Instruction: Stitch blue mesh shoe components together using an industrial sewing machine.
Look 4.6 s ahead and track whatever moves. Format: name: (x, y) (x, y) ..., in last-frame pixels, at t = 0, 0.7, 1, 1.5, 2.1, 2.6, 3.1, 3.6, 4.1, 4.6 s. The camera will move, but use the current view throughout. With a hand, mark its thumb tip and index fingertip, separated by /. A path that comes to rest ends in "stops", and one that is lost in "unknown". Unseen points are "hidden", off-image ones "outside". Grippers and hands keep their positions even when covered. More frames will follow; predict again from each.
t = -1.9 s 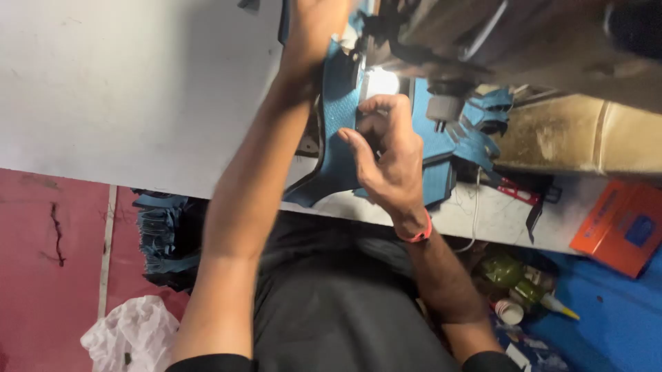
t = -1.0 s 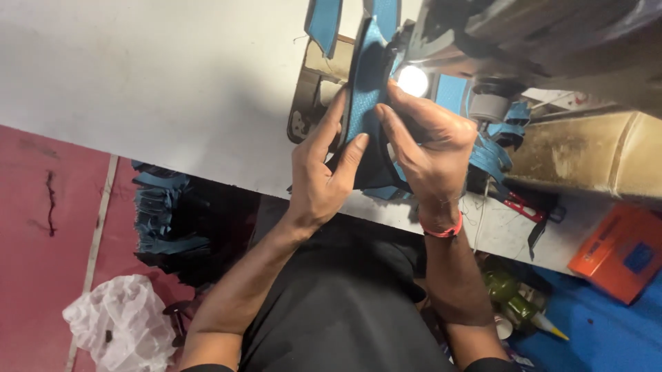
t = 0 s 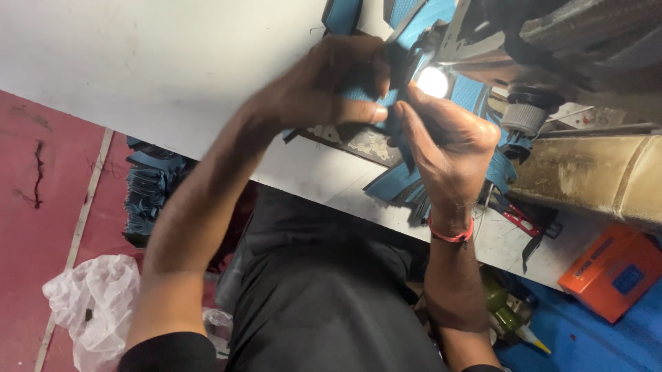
blue mesh shoe upper with black trim: (367, 93) (384, 32) (384, 27) (363, 60) (382, 60) (384, 64) (377, 65) (381, 62) (402, 49) (403, 56)
left hand: (379, 116)/(380, 88) (392, 62)/(411, 40) (394, 64)/(403, 41) (395, 93)/(376, 82) (395, 76)/(394, 49) (391, 100)/(391, 68) (401, 106)/(397, 68) (388, 119)/(387, 96) (380, 131)/(380, 95) (372, 114)/(380, 69)
right hand: (401, 104)/(411, 83) (395, 116)/(403, 87) (401, 107)/(404, 82) (441, 112)/(439, 89) (609, 223)/(660, 247) (622, 222)/(661, 244) (430, 127)/(443, 103) (407, 109)/(417, 86) stops

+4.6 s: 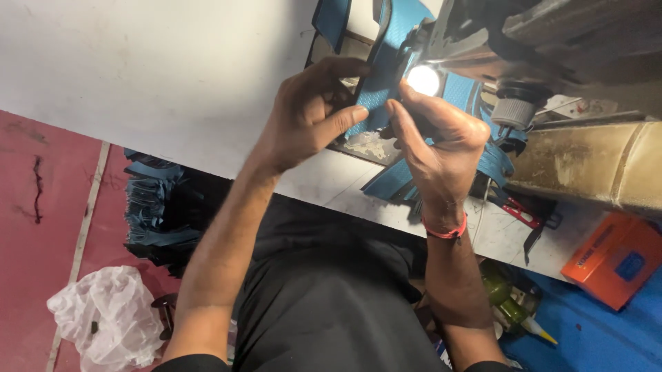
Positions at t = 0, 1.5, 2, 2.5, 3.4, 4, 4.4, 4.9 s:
blue mesh shoe upper with black trim: (388, 52) (391, 17) (517, 115) (351, 147) (381, 103) (386, 81) (381, 69) (384, 42)
left hand: (361, 112)/(365, 66) (404, 59)/(401, 11) (414, 3)/outside (376, 107)/(377, 66) (371, 110)/(371, 65) (376, 106)/(367, 59) (378, 93)/(365, 43) (381, 124)/(370, 97)

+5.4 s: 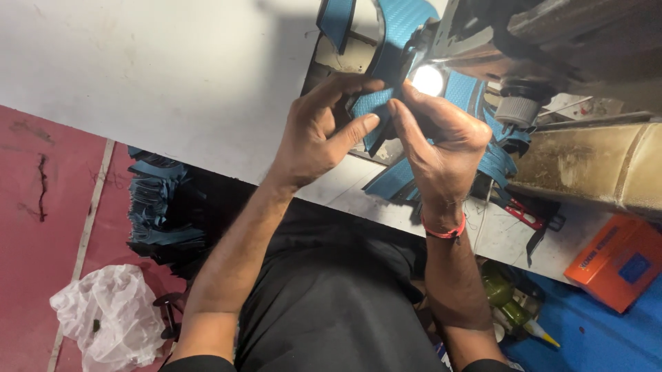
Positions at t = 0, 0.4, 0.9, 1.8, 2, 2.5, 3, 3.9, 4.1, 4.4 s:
blue mesh shoe upper with black trim: (395, 46) (403, 25) (408, 26) (398, 19) stops
blue mesh shoe upper with black trim: (462, 91) (462, 91) (462, 91) (454, 147) (422, 184) (318, 169) (180, 155) (370, 160) (375, 164) (373, 156)
left hand: (376, 121)/(377, 85) (382, 91)/(384, 53) (411, 53)/(409, 12) (429, 170)/(438, 130) (389, 218)/(396, 185) (314, 206)/(289, 173) (211, 188)/(170, 182) (366, 156)/(356, 113) (380, 122)/(380, 83) (378, 114)/(378, 81)
right hand: (395, 104)/(406, 83) (419, 139)/(436, 116) (654, 252)/outside (474, 189)/(467, 174) (482, 167)/(491, 144) (428, 171)/(437, 130) (305, 137)/(311, 138) (387, 145)/(388, 167) (396, 123)/(389, 142) (413, 125)/(409, 121)

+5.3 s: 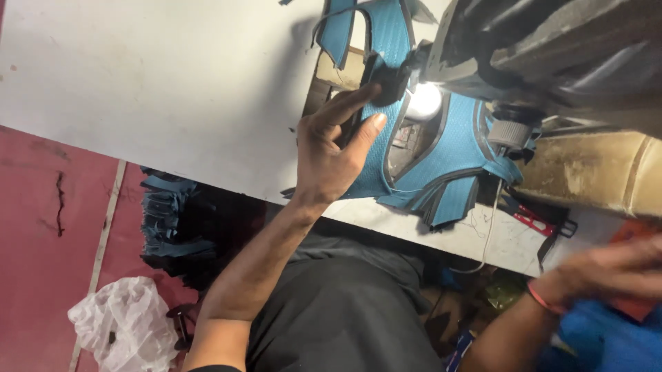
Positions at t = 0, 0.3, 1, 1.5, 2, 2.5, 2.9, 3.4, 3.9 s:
blue mesh shoe upper with black trim: (388, 26) (388, 26) (362, 14) (339, 26) stops
blue mesh shoe upper with black trim: (367, 165) (383, 166) (380, 145) (378, 143) (384, 145) (369, 154) (371, 154) (361, 142) (359, 113)
left hand: (383, 118)/(382, 85) (399, 97)/(399, 69) outside (341, 143)/(333, 129) (364, 161)/(363, 133) (380, 171)/(353, 109) (376, 172)/(355, 113) (379, 167)/(351, 93) (374, 133)/(373, 110)
right hand: (648, 241)/outside (455, 155)/(478, 133) (397, 127)/(420, 103) (393, 127)/(423, 89) (393, 130)/(419, 89) (395, 128)/(409, 100) (395, 120)/(405, 98) stops

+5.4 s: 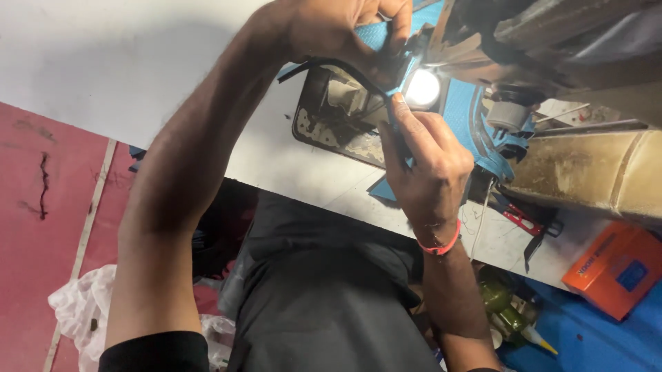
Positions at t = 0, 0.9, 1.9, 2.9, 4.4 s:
blue mesh shoe upper with black trim: (374, 41) (360, 53) (372, 62) (370, 64) (377, 60)
left hand: (393, 79)/(397, 53) (381, 85)/(376, 62) (385, 83)/(392, 55) (389, 86)/(390, 59) (363, 144)/(359, 114)
right hand: (384, 126)/(394, 95) (410, 114)/(403, 89) (606, 219)/(656, 247) (467, 162)/(489, 139) (387, 111)/(397, 91)

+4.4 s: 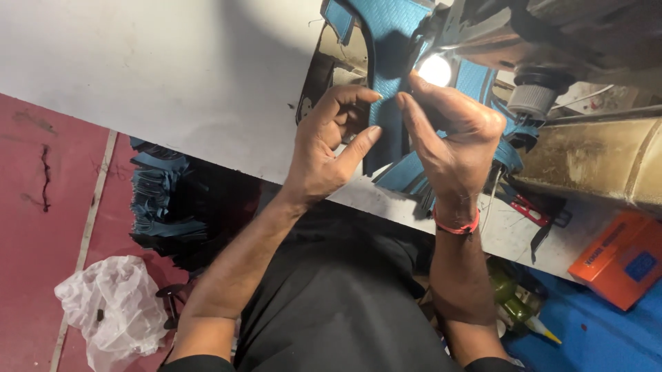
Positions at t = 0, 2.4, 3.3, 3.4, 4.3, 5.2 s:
blue mesh shoe upper with black trim: (391, 41) (455, 69) (372, 136) (380, 115) (390, 83) (406, 34)
left hand: (375, 132)/(372, 100) outside (381, 114)/(377, 61) (381, 113)/(379, 61) (388, 103)/(374, 54) (389, 125)/(385, 92)

